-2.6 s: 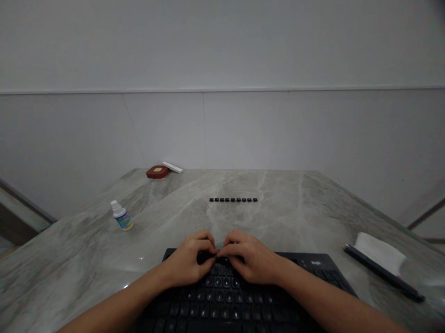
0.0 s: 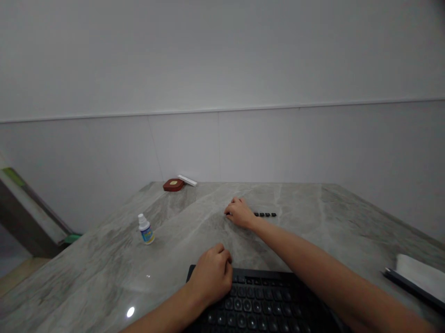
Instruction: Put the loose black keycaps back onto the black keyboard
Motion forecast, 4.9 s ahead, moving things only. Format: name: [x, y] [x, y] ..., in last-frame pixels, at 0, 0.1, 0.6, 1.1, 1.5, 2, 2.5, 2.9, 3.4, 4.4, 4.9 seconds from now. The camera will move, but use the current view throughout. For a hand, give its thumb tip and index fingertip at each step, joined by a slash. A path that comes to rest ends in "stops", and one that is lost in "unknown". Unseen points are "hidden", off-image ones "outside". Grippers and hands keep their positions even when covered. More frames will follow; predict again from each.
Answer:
black keycap: [227, 214] [227, 214] [249, 279] [249, 277] [249, 277] [249, 277] [250, 277] [250, 277] [251, 280] hidden hidden
left hand: [226, 262]/[232, 266] [226, 262]/[232, 266] [232, 271]/[244, 272] [234, 275]/[246, 280] [234, 275]/[246, 280] [233, 276]/[249, 278] [233, 277]/[248, 279] [232, 277]/[250, 279] [234, 277]/[251, 284] [234, 278]/[248, 278] [234, 278]/[247, 278]
right hand: [227, 215]/[224, 214] [227, 217]/[224, 216] [250, 281]/[251, 280] [252, 281]/[250, 288] [253, 282]/[250, 289] [253, 280]/[250, 287] [254, 279]/[253, 287] [253, 281]/[252, 289] [254, 282]/[252, 290] [245, 226]/[240, 222] [234, 215]/[232, 216]

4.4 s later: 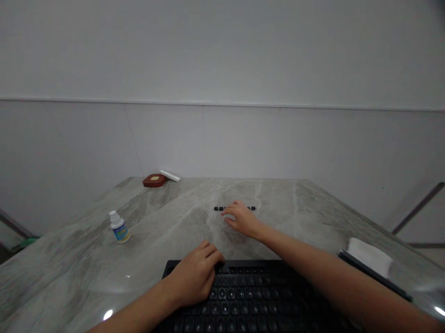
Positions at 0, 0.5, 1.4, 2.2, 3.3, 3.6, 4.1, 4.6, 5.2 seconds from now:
black keycap: [216, 208] [215, 209] [234, 271] [233, 268] hidden hidden hidden hidden hidden
black keycap: [221, 208] [221, 208] [221, 208] [221, 208] [221, 208] [219, 213] [241, 262] [241, 269] [243, 271]
left hand: [211, 270]/[224, 269] [211, 270]/[224, 269] [211, 272]/[229, 270] [211, 273]/[235, 268] [212, 275]/[233, 269] [211, 275]/[232, 270] [212, 276]/[236, 270] [214, 277]/[240, 271] [216, 277]/[242, 271]
right hand: [225, 220]/[220, 217] [215, 210]/[213, 211] [237, 273]/[234, 279] [236, 271]/[233, 278] [225, 212]/[220, 208] [221, 213]/[220, 215] [242, 261]/[244, 262] [247, 270]/[241, 277] [246, 272]/[242, 278]

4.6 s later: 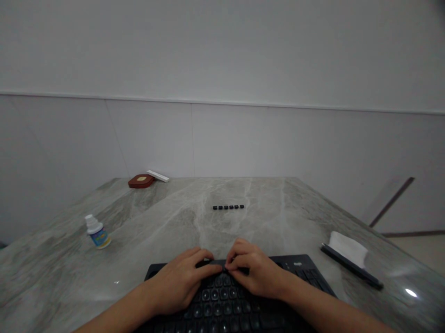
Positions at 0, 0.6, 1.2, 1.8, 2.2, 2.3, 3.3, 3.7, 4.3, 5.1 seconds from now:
black keycap: [215, 208] [215, 208] [215, 208] [214, 209] [227, 252] [234, 264] [232, 271] [232, 271] [234, 268] hidden
left hand: [199, 278]/[225, 270] [201, 278]/[227, 271] [202, 279]/[227, 274] [201, 282]/[226, 269] [203, 280]/[228, 270] [202, 280]/[228, 271] [202, 281]/[229, 270] [204, 282]/[231, 270] [214, 277]/[239, 273] [211, 276]/[237, 272]
right hand: [232, 269]/[226, 276] [231, 271]/[227, 277] [226, 261]/[228, 266] [214, 210]/[212, 211] [228, 255]/[227, 256] [236, 267]/[234, 269] [234, 272]/[230, 275] [237, 270]/[233, 277] [239, 273]/[234, 278] [238, 250]/[238, 256]

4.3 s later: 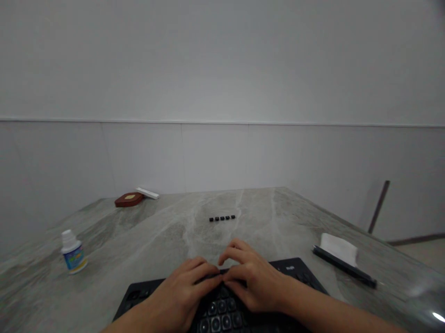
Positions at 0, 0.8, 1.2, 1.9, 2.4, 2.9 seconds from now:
black keycap: [211, 219] [211, 219] [211, 219] [233, 271] [229, 278] [231, 279]
left hand: [202, 291]/[228, 284] [199, 292]/[227, 283] [199, 285]/[213, 284] [206, 293]/[222, 297] stops
right hand: [229, 284]/[224, 290] [228, 260]/[229, 267] [214, 219]/[209, 214] [235, 273]/[231, 272] [232, 281]/[225, 284] [232, 279]/[232, 285]

